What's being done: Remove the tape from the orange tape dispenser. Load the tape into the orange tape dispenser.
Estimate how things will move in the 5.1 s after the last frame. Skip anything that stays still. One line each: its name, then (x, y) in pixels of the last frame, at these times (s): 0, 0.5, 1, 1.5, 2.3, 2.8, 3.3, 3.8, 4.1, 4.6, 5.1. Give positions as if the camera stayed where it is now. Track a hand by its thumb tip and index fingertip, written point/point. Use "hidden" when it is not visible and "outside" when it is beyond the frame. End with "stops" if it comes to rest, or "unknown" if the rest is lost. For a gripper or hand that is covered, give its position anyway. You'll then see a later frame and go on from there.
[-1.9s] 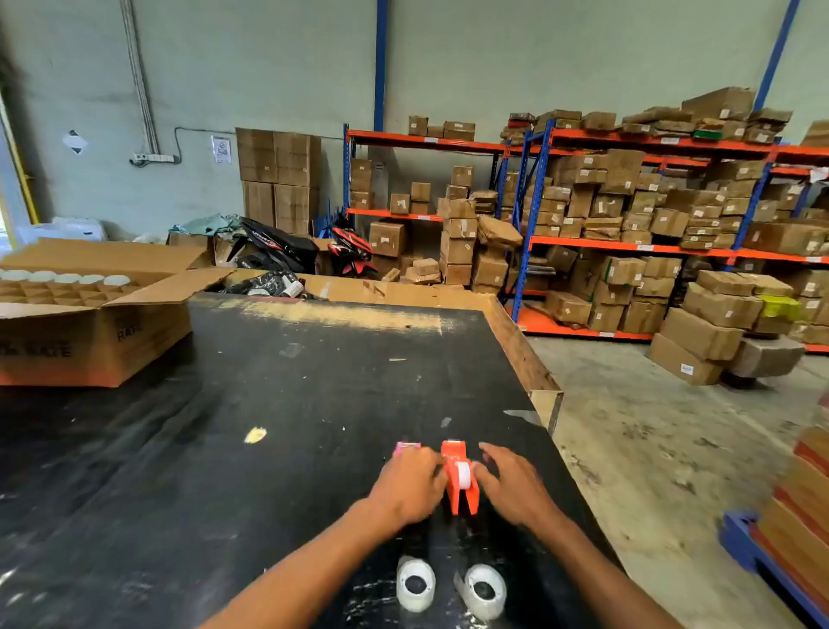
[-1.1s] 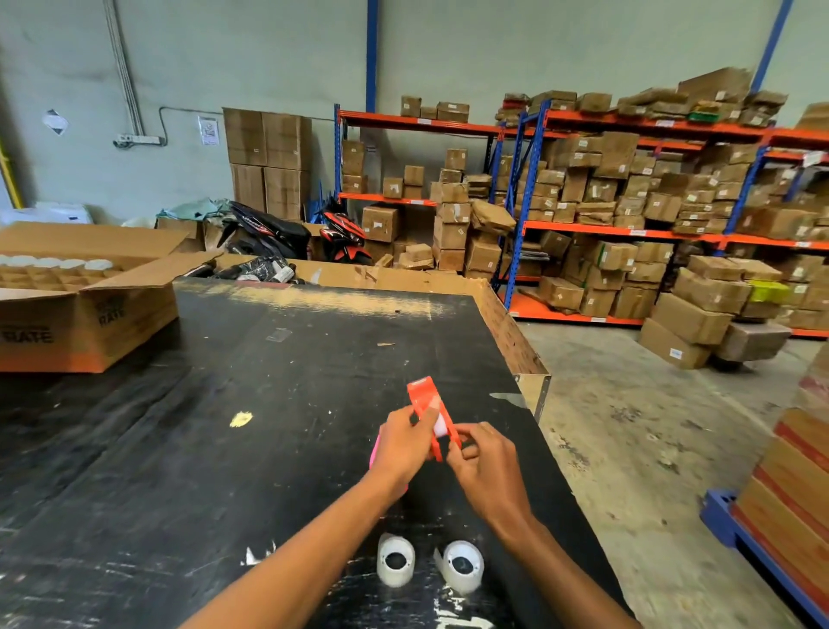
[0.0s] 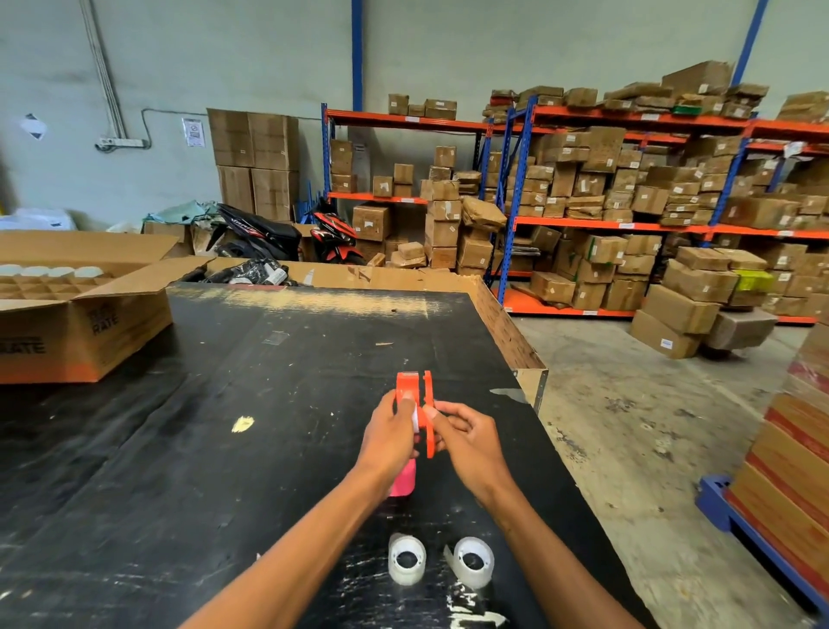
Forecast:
orange tape dispenser: (408, 399) (404, 393) (397, 418) (461, 437) (427, 455) (410, 459) (390, 447) (383, 441) (393, 440) (391, 438) (382, 432)
orange dispenser side cover: (429, 414) (427, 407) (455, 456) (458, 456) (467, 458) (467, 458) (461, 460) (440, 436) (412, 435) (400, 441) (379, 438)
white used tape core: (414, 418) (410, 413) (397, 432) (461, 449) (504, 511) (532, 551) stops
clear tape roll: (473, 562) (473, 562) (473, 562) (473, 562) (471, 560) (431, 469) (399, 453) (391, 451) (399, 449) (393, 448) (378, 446)
left hand: (410, 392)/(427, 395) (406, 387)/(424, 386) (399, 415)/(411, 425) (466, 428)/(474, 431) (429, 433)/(433, 454) (415, 448)/(419, 459) (388, 429)/(395, 444) (381, 426)/(394, 436) (390, 416)/(406, 438) (381, 408)/(407, 424) (365, 403)/(398, 438)
right hand: (426, 411)/(426, 405) (423, 408)/(423, 392) (444, 451)/(461, 467) (452, 461)/(453, 444) (462, 575)/(459, 518) (436, 472)/(429, 458) (450, 435)/(469, 461) (433, 433)/(436, 427) (416, 430)/(410, 413) (410, 433)/(412, 407) (393, 436)/(387, 416)

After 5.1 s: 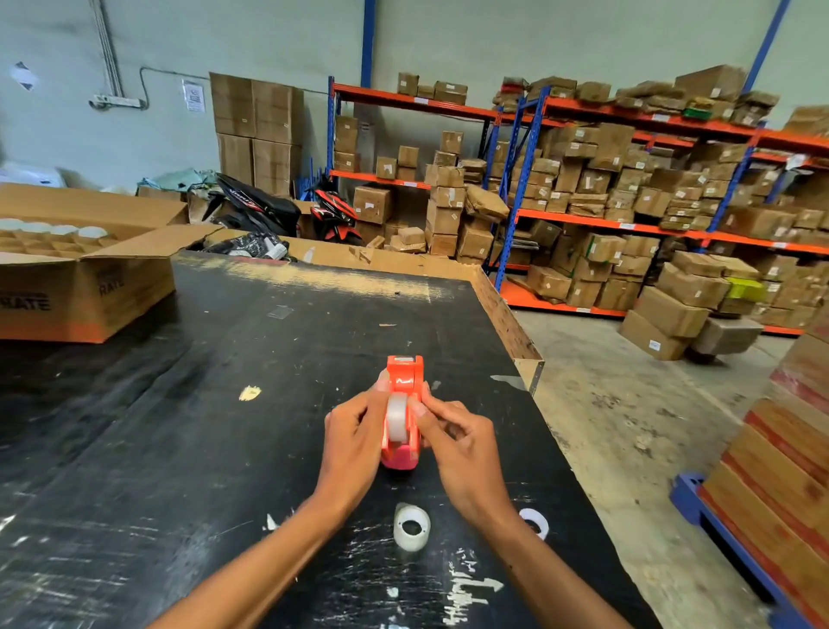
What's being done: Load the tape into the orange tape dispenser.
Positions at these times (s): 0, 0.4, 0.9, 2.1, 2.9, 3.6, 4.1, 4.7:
orange tape dispenser: (403, 405) (413, 411) (420, 412) (407, 370) (426, 402) (437, 407) (453, 394) (480, 414)
orange dispenser side cover: (420, 405) (429, 416) (433, 415) (417, 376) (436, 403) (443, 411) (452, 402) (477, 424)
clear tape roll: (398, 418) (410, 425) (413, 425) (398, 385) (416, 416) (422, 424) (436, 402) (474, 416)
left hand: (386, 377)/(414, 413) (404, 381)/(433, 388) (403, 379)/(421, 411) (391, 342)/(417, 369) (417, 370)/(432, 360) (426, 395)/(428, 366) (441, 368)/(425, 384) (464, 394)/(471, 419)
right hand: (411, 409)/(407, 391) (428, 379)/(429, 350) (437, 361)/(408, 364) (411, 370)/(410, 347) (432, 347)/(432, 351) (444, 362)/(440, 363) (470, 382)/(456, 400) (472, 415)/(467, 438)

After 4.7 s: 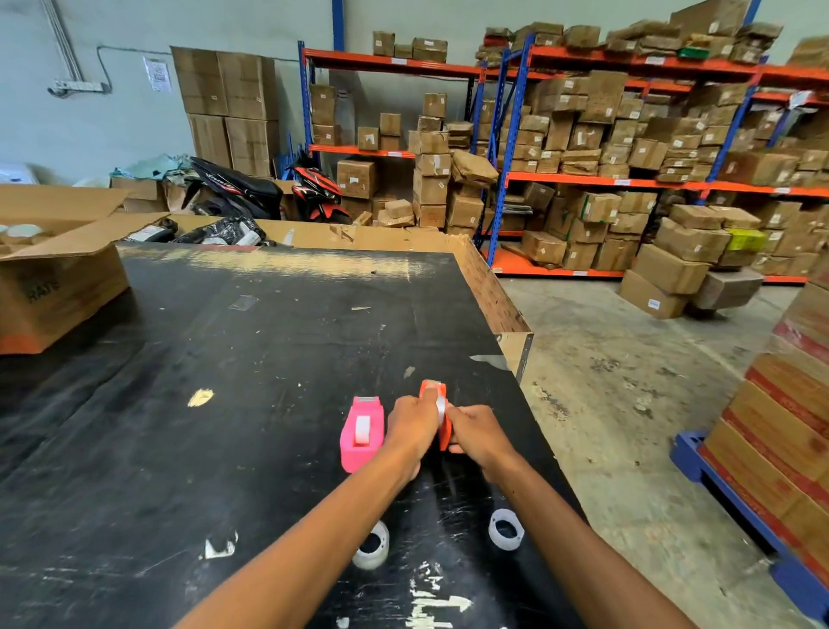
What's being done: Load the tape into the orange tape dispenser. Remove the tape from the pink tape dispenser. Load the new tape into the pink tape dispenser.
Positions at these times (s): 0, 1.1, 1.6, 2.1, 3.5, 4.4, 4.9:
orange tape dispenser: (438, 412) (407, 423) stops
orange dispenser side cover: (446, 418) (418, 426) stops
white used tape core: (363, 429) (362, 430) (367, 416) (386, 412) (427, 538) stops
clear tape roll: (372, 545) (372, 545) (372, 545) (372, 545) (372, 545) (338, 467) (347, 452)
small clear tape spindle: hidden hidden hidden (377, 414) (330, 484) (315, 471) (346, 454)
left hand: (430, 385)/(440, 411) (346, 469)/(340, 397) (375, 464)/(362, 419) (368, 395)/(379, 428) (329, 480)/(329, 475) (319, 464)/(339, 461) (354, 449)/(351, 452)
right hand: (442, 406)/(437, 432) (360, 432)/(359, 425) (372, 418)/(375, 406) (375, 431)/(366, 403) (374, 543)/(380, 511) (334, 481)/(351, 417) (336, 473)/(345, 400)

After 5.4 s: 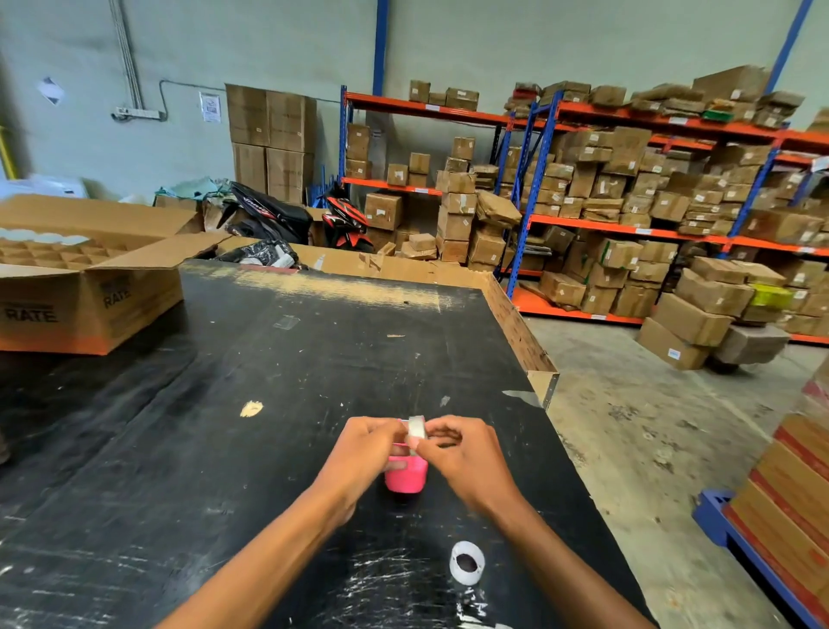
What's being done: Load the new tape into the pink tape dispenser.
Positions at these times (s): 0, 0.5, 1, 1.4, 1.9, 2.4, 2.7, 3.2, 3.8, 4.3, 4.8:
clear tape roll: (416, 431) (410, 440) (408, 451) (407, 450) (409, 450) (409, 449) (409, 449) (409, 450) (409, 450) (409, 450) (415, 447)
left hand: (397, 427)/(424, 431) (386, 448)/(406, 435) (390, 445)/(401, 443) (390, 444)/(400, 445) (390, 445)/(401, 439) (393, 444)/(402, 433) (392, 446)/(403, 433) (392, 447)/(402, 435) (387, 451)/(407, 429) (385, 453)/(406, 431) (390, 449)/(409, 420)
right hand: (408, 440)/(413, 432) (413, 434)/(420, 449) (404, 448)/(414, 455) (404, 436)/(407, 443) (403, 438)/(408, 431) (416, 420)/(401, 414) (414, 429)/(405, 429) (419, 421)/(405, 423) (407, 412)/(405, 410) (405, 418)/(401, 420) (419, 398)/(417, 395)

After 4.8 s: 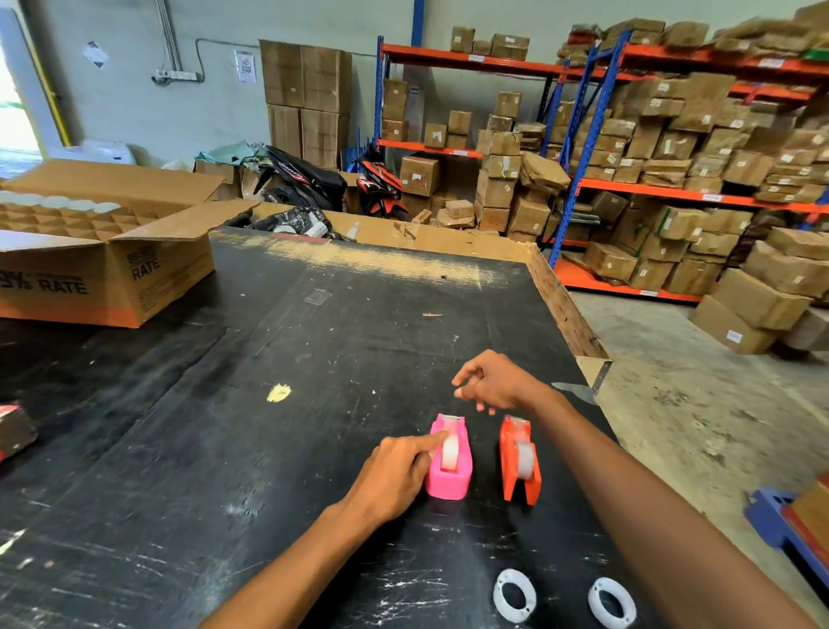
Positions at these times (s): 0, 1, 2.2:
white used tape core: (611, 603) (611, 603) (388, 480)
white used tape core: (514, 595) (514, 595) (316, 468)
left hand: (426, 452)/(447, 419) (434, 446)/(441, 409) (324, 478)/(340, 438)
right hand: (458, 393)/(456, 389) (529, 454)/(549, 413) (375, 492)/(390, 465)

